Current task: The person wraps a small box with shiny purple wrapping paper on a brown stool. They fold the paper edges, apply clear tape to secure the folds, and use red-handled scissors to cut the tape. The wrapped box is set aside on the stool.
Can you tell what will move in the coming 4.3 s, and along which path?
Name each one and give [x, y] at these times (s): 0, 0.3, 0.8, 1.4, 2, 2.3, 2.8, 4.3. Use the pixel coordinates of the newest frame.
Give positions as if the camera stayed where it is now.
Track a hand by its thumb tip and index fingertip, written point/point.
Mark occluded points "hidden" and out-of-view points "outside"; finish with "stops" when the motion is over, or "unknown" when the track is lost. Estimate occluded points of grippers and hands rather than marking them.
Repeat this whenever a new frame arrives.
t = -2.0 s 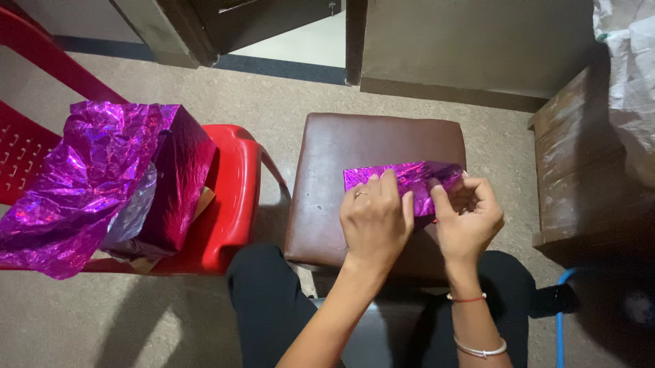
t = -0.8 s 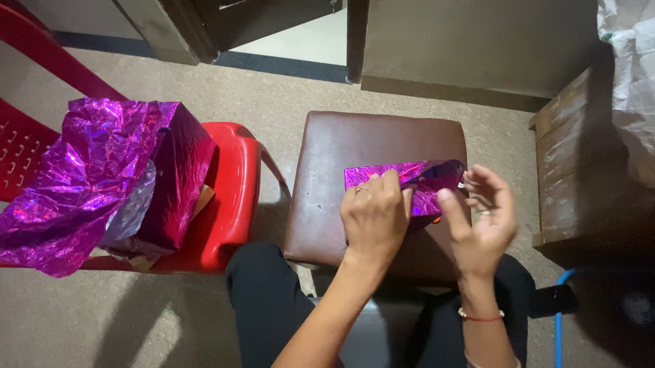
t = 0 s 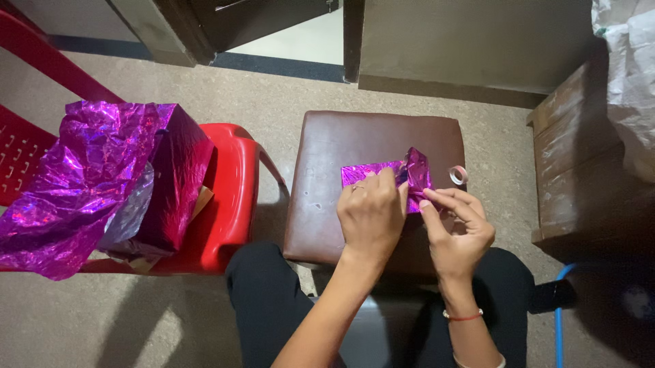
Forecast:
left hand: [407, 185]/[390, 186] [408, 184]/[389, 187] [413, 186]/[387, 184] [410, 189]/[386, 182] [406, 191]/[392, 172] [405, 191]/[395, 184] [407, 191]/[396, 189] [410, 211]/[395, 177]
right hand: [424, 204]/[429, 191] [431, 195]/[430, 195] [420, 201]/[426, 190] [425, 168]/[414, 159] [431, 174]/[424, 162] [432, 175]/[424, 165] [434, 173]/[426, 167] [417, 187]/[416, 175]

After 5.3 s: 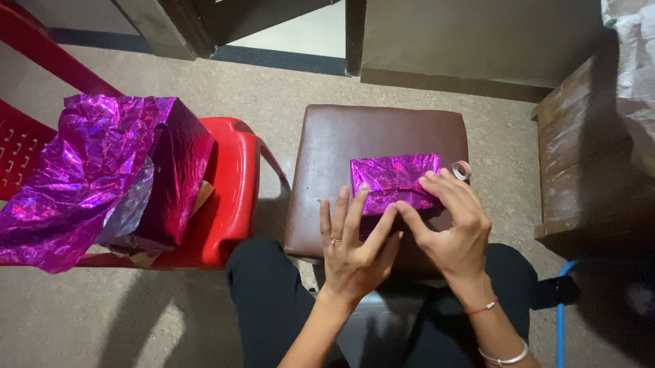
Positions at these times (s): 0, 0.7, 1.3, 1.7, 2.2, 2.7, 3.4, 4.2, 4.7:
left hand: [398, 231]/[394, 204] [361, 178]/[375, 167] [373, 197]/[371, 187] [396, 206]/[397, 165] [372, 211]/[393, 175] [390, 202]/[394, 169] stops
right hand: [403, 204]/[423, 180] [397, 198]/[419, 180] [397, 202]/[414, 180] [393, 200]/[413, 178] [415, 208]/[408, 176] [418, 206]/[410, 174] [402, 221]/[407, 196] [399, 225]/[407, 182] [416, 215]/[450, 147]

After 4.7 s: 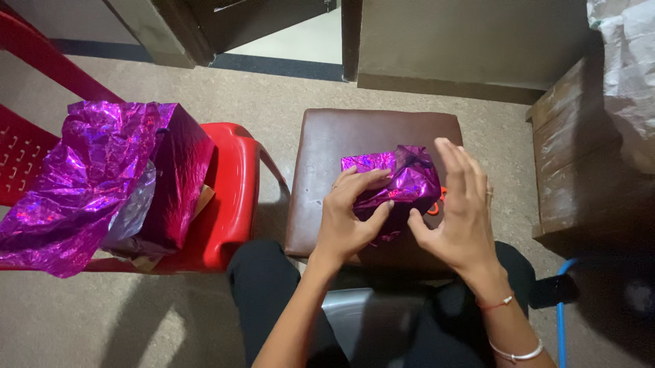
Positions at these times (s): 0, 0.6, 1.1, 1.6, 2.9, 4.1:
left hand: [389, 204]/[386, 171] [389, 206]/[386, 175] [389, 208]/[387, 179] [389, 210]/[400, 172] [391, 213]/[413, 175] [391, 210]/[369, 160]
right hand: [412, 213]/[442, 144] [426, 184]/[426, 177] [418, 189]/[409, 139] [420, 189]/[418, 167] [422, 205]/[427, 182] [409, 190]/[409, 177]

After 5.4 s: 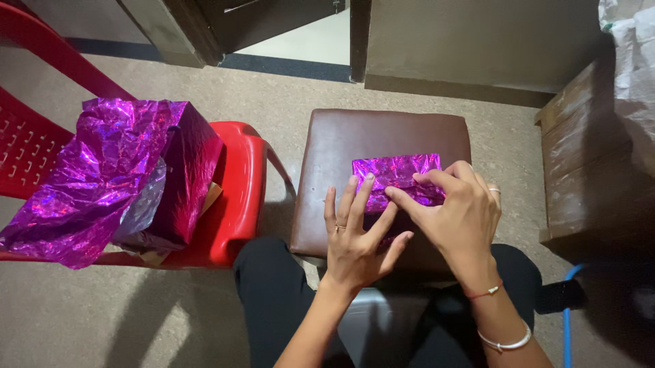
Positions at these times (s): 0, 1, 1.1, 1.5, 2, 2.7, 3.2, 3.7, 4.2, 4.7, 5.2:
roll of clear tape: [462, 170] [462, 170] [462, 170] [462, 170] [462, 170] [462, 170] [462, 170] [464, 172] [472, 173] [475, 212] [461, 241]
left hand: [409, 233]/[394, 202] [369, 180]/[358, 149] [363, 171]/[368, 151] [361, 181]/[371, 179] [391, 209]/[393, 169] [386, 217]/[374, 154] [372, 210]/[326, 164] [362, 221]/[322, 177] [373, 230]/[357, 202] [450, 252]/[443, 230] [436, 236]/[445, 238]
right hand: [389, 193]/[419, 181] [386, 199]/[417, 183] [387, 200]/[417, 183] [387, 198]/[418, 183] [397, 198]/[418, 181] [433, 201]/[438, 160] [479, 186]/[472, 171] [457, 175]/[470, 165] [472, 176]/[477, 168] [483, 223]/[484, 202] [478, 249]/[472, 226]

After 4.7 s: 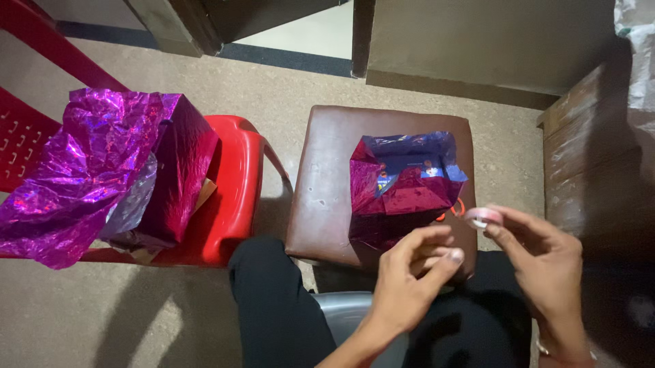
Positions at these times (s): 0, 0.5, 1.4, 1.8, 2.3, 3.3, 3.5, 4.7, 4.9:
roll of clear tape: [483, 218] [469, 246] [459, 249] [460, 245] [425, 209] [431, 216] [431, 215] [436, 211] [433, 206]
left hand: [455, 258]/[448, 234] [440, 241]/[449, 243] [440, 242]/[444, 249] [417, 250]/[413, 227] [375, 207]/[351, 178] [391, 212]/[386, 192] [398, 220]/[388, 193] [385, 207]/[387, 189] [384, 206]/[387, 188]
right hand: [489, 228]/[491, 207] [483, 256]/[479, 231] [461, 253]/[452, 247] [440, 238]/[437, 233] [401, 210]/[402, 197] [409, 218]/[409, 204] [408, 216]/[409, 202] [411, 208]/[415, 203] [409, 206]/[415, 200]

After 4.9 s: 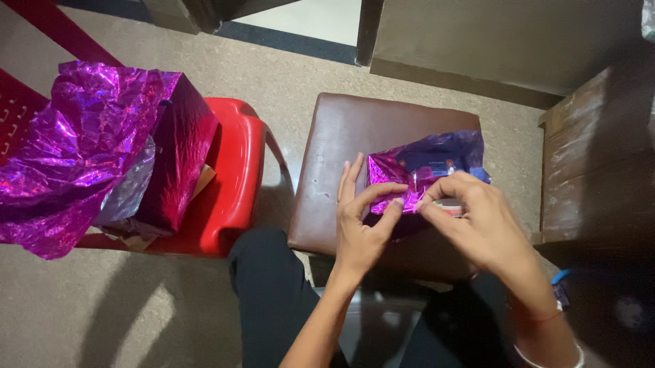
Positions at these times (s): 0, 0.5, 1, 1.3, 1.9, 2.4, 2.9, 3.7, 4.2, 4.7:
small box in shiny purple wrapping paper: [422, 182] [424, 181] [425, 182] [427, 183] [427, 186] [431, 185] [431, 184] [442, 189] stops
roll of clear tape: [448, 209] [440, 205] [438, 206] [443, 209] [459, 202] [463, 204] [464, 208] [466, 197] [447, 177] [439, 179]
red-handled scissors: [477, 215] [477, 215] [477, 215] [477, 215] [477, 215] [477, 215] [477, 215] [477, 215] [460, 207] [480, 214]
left hand: [398, 206]/[402, 187] [400, 205]/[401, 188] [407, 207]/[402, 189] [404, 208]/[402, 190] [405, 208]/[399, 192] [397, 216]/[386, 181] [426, 234]/[424, 206] [461, 212]/[468, 177] [449, 181]/[446, 186] [441, 178]/[448, 173]
right hand: [424, 208]/[429, 201] [418, 201]/[431, 198] [414, 203]/[430, 201] [418, 205]/[432, 200] [438, 207]/[453, 191] [439, 210]/[464, 202] [446, 212]/[469, 201] [450, 200]/[473, 184] [446, 202]/[456, 194] [480, 231]/[480, 211]

